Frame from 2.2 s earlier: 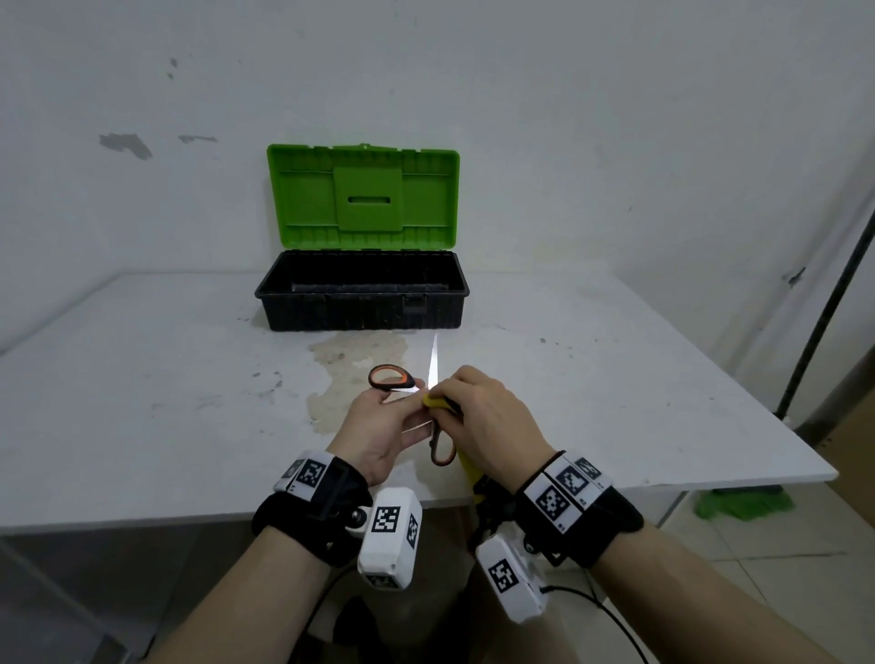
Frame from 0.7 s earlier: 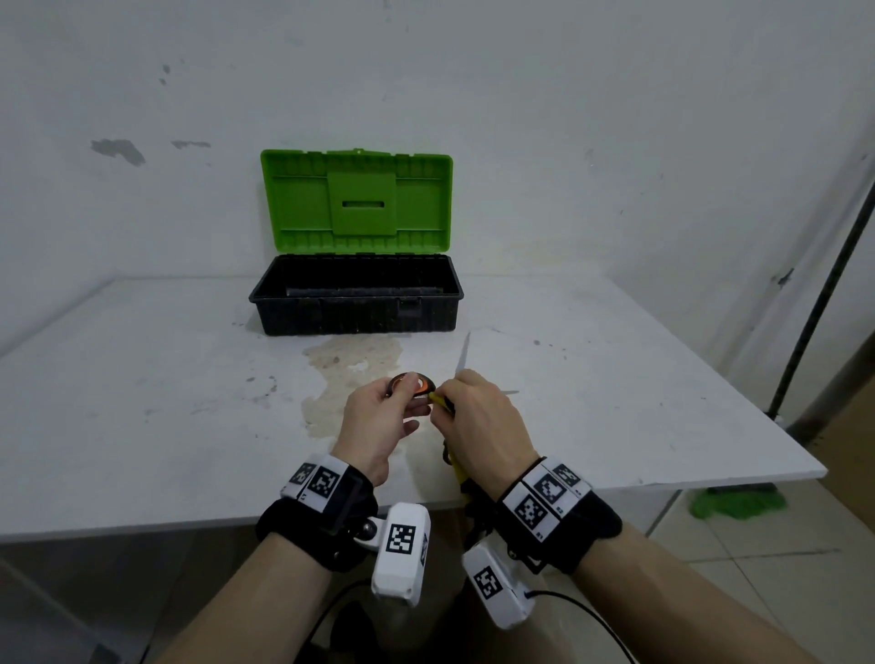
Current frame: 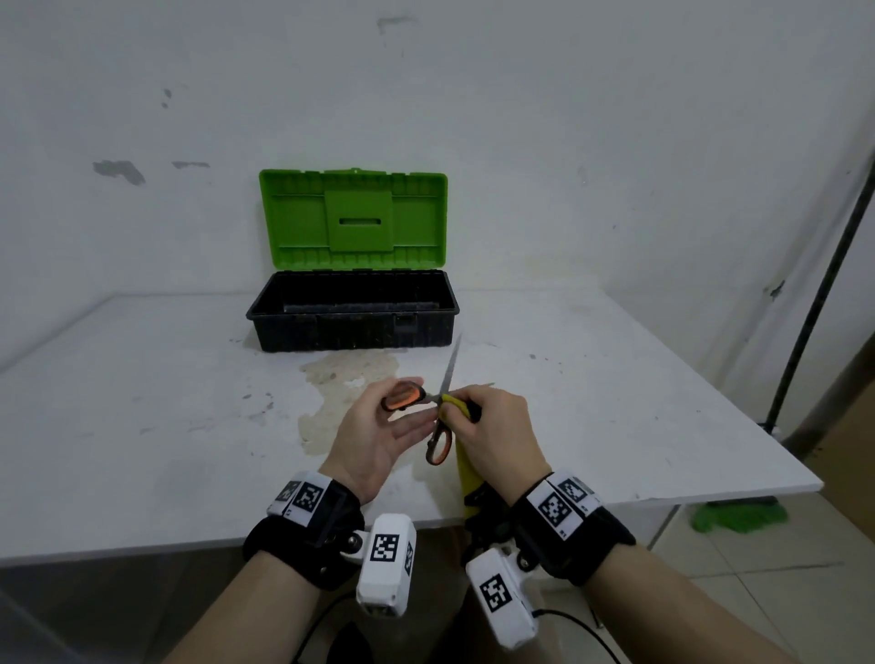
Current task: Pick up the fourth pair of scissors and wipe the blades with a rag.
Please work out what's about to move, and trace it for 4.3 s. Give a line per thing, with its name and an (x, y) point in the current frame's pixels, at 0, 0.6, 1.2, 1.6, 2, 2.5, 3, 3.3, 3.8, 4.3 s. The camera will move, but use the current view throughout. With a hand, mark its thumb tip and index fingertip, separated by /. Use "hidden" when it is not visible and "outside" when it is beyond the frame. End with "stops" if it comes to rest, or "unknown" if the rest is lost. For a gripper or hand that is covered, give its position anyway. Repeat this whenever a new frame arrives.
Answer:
scissors with orange and black handles: (439, 400) (427, 404) (420, 410) (424, 422) (422, 415) (423, 421) (422, 428) (425, 427) (422, 431) (416, 430)
yellow and dark grey rag: (468, 474) (456, 473) (484, 456) (460, 475) (476, 458) (467, 459) (458, 479) (484, 455) (479, 457) (472, 469)
left hand: (393, 377)/(424, 387) (425, 401)/(439, 416) (419, 409)/(420, 413) (422, 418)/(422, 424) (418, 418)/(418, 427) (420, 420)/(418, 431) (418, 419)/(420, 429) (421, 425)/(419, 434) (419, 427)/(417, 436) (419, 437)/(413, 439)
right hand: (447, 402)/(442, 408) (431, 410)/(426, 411) (475, 384)/(465, 386) (429, 415)/(425, 409) (452, 386)/(447, 379) (451, 398)/(441, 390) (444, 424)/(430, 410) (470, 379)/(465, 371) (464, 386)/(459, 379) (441, 410)/(435, 403)

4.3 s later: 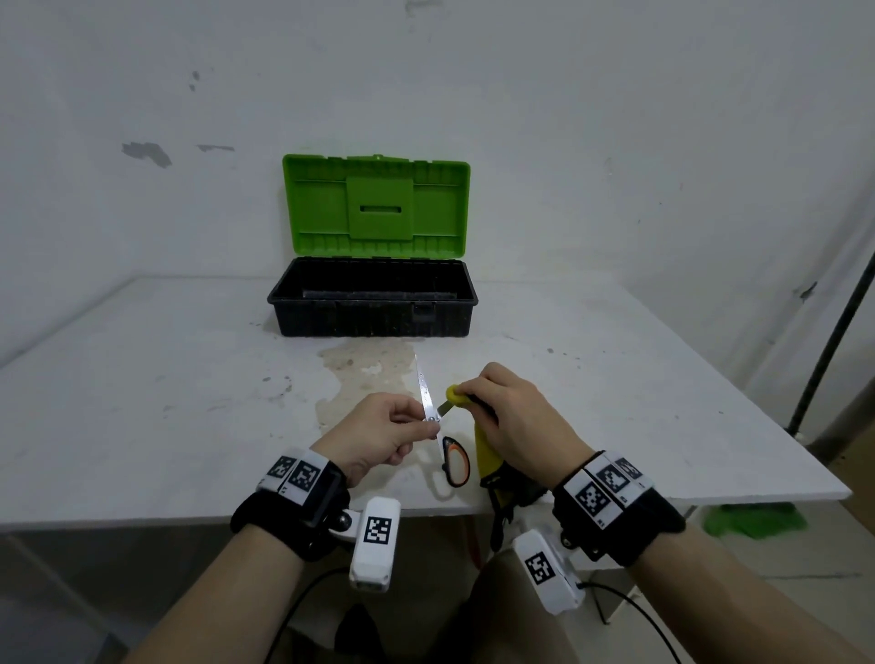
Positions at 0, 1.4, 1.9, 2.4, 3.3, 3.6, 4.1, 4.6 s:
scissors with orange and black handles: (433, 418) (444, 438) (437, 438) (438, 440) (428, 415) (420, 421) (435, 412) (434, 404)
yellow and dark grey rag: (489, 459) (476, 469) (470, 480) (475, 487) (474, 479) (469, 487) (464, 498) (480, 472)
left hand: (436, 425)/(430, 427) (444, 435)/(442, 447) (435, 431)/(433, 441) (424, 410)/(433, 424) (428, 407)/(438, 417) (437, 410)/(441, 416) (434, 408)/(441, 423) (434, 394)/(444, 406)
right hand: (460, 399)/(454, 392) (451, 405)/(445, 406) (444, 416)/(434, 416) (441, 428)/(433, 427) (443, 414)/(437, 416) (446, 421)/(437, 419) (438, 443)/(429, 441) (453, 404)/(446, 405)

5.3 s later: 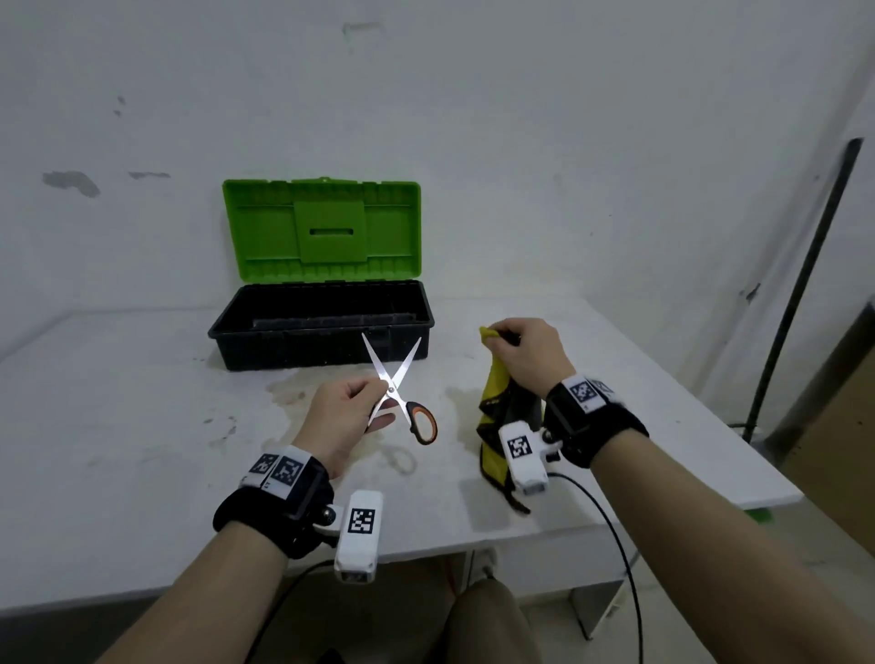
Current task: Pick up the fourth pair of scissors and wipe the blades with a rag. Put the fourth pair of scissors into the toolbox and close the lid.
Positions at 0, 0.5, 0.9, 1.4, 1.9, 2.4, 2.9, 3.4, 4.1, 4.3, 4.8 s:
scissors with orange and black handles: (392, 390) (393, 387) (386, 387) (347, 374) (315, 321) (293, 290) hidden hidden hidden hidden hidden
yellow and dark grey rag: (499, 411) (489, 410) (500, 381) stops
left hand: (384, 386)/(395, 397) (383, 380)/(396, 393) (363, 380)/(377, 380) (337, 407)/(341, 402) (307, 351)/(308, 349) (208, 309)/(208, 309) (216, 328)/(225, 328) (217, 322)/(221, 324) (242, 225)/(222, 226) (237, 201)/(222, 205) (199, 203)/(214, 217)
right hand: (486, 336)/(487, 338) (476, 368)/(487, 339) (405, 410)/(409, 426) (363, 392)/(361, 404) (312, 349)/(336, 356) (297, 292)/(326, 293) (252, 327)/(278, 322) (263, 310)/(282, 318) (417, 220)/(423, 244) (424, 192)/(425, 216) (415, 192)/(420, 222)

